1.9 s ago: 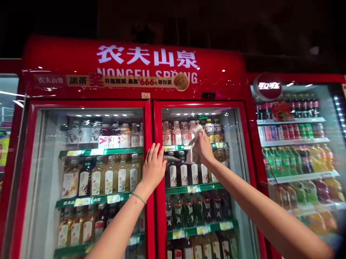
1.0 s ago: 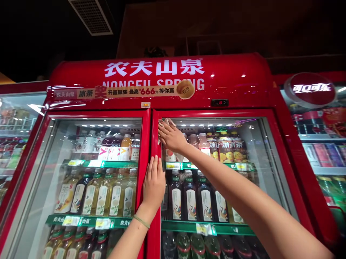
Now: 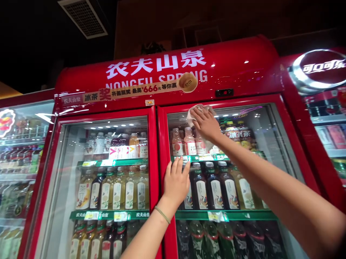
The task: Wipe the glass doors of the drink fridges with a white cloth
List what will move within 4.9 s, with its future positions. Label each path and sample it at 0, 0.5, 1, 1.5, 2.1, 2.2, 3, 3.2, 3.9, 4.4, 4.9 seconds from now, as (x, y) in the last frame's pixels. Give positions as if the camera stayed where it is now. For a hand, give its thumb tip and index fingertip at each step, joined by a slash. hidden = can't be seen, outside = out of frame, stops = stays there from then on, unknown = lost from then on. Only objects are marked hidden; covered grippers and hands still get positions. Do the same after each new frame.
white cloth: (199, 117) (217, 121) (243, 114) (273, 114) (280, 136) (286, 126) (232, 144) (233, 136) (182, 141) (178, 149) (177, 169)
left hand: (187, 175)/(190, 162) (213, 163)/(210, 150) (212, 163)/(214, 151) (214, 164)/(213, 151) (214, 164)/(212, 151) (214, 164)/(212, 151) (214, 178)/(213, 163) (208, 183)/(212, 170) (182, 195)/(189, 190) (180, 205)/(186, 205) (179, 207)/(185, 205)
right hand: (189, 125)/(186, 115) (214, 124)/(207, 114) (238, 117)/(235, 105) (261, 119)/(255, 107) (269, 137)/(262, 123) (271, 134)/(269, 118) (226, 148)/(217, 137) (220, 141)/(215, 128) (179, 145)/(173, 133) (174, 159)/(166, 147) (178, 174)/(169, 161)

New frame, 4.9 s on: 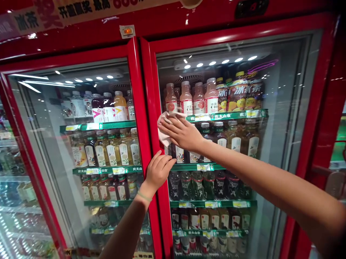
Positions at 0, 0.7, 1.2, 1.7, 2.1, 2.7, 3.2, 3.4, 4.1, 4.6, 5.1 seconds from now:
white cloth: (169, 127) (187, 129) (215, 128) (253, 119) (282, 119) (295, 135) (293, 151) (262, 162) (232, 154) (206, 152) (181, 150)
left hand: (170, 162)/(176, 160) (169, 162)/(176, 158) (171, 162)/(179, 156) (199, 155)/(209, 144) (211, 146)/(220, 133) (210, 147)/(219, 134) (210, 147)/(218, 134) (210, 148)/(217, 134) (196, 160)/(204, 149) (165, 181)/(164, 167) (163, 188)/(160, 174)
right hand: (170, 133)/(160, 119) (185, 136)/(179, 121) (209, 134)/(207, 117) (237, 129)/(237, 113) (267, 124)/(270, 106) (281, 143)/(284, 126) (273, 157)/(279, 142) (259, 165)/(258, 150) (227, 160)/(228, 147) (199, 160)/(193, 149) (176, 162)/(169, 150)

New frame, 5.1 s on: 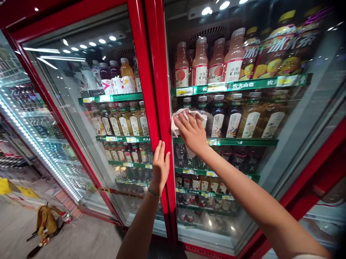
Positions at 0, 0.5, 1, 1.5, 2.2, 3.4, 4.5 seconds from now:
white cloth: (187, 121) (178, 139) (182, 144) (187, 148) (211, 145) (267, 165) (280, 169)
left hand: (168, 154)/(165, 142) (166, 155)/(164, 144) (164, 158)/(164, 147) (166, 159)/(162, 149) (176, 164)/(169, 152) (216, 172)/(207, 156) (216, 172)/(207, 156)
right hand: (181, 133)/(175, 121) (178, 143)/(168, 135) (180, 153)/(172, 145) (188, 159)/(178, 151) (205, 156)/(202, 144) (260, 169)/(260, 156) (267, 169)/(270, 158)

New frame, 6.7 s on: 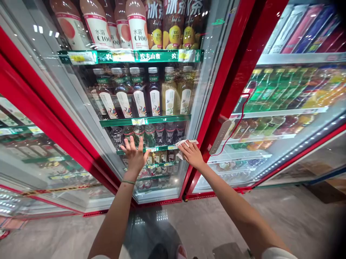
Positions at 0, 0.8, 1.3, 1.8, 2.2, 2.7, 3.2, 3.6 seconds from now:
white cloth: (186, 147) (163, 134) (162, 135) (158, 131) (160, 133) (163, 131) (154, 132) (147, 131)
left hand: (149, 151)/(141, 139) (137, 148)/(130, 136) stops
right hand: (183, 153)/(177, 146) (158, 141)/(152, 132) (156, 144)/(150, 135) (153, 141)/(145, 133) (157, 141)/(149, 133) (157, 140)/(150, 131) (151, 141)/(143, 133) (146, 139)/(136, 131)

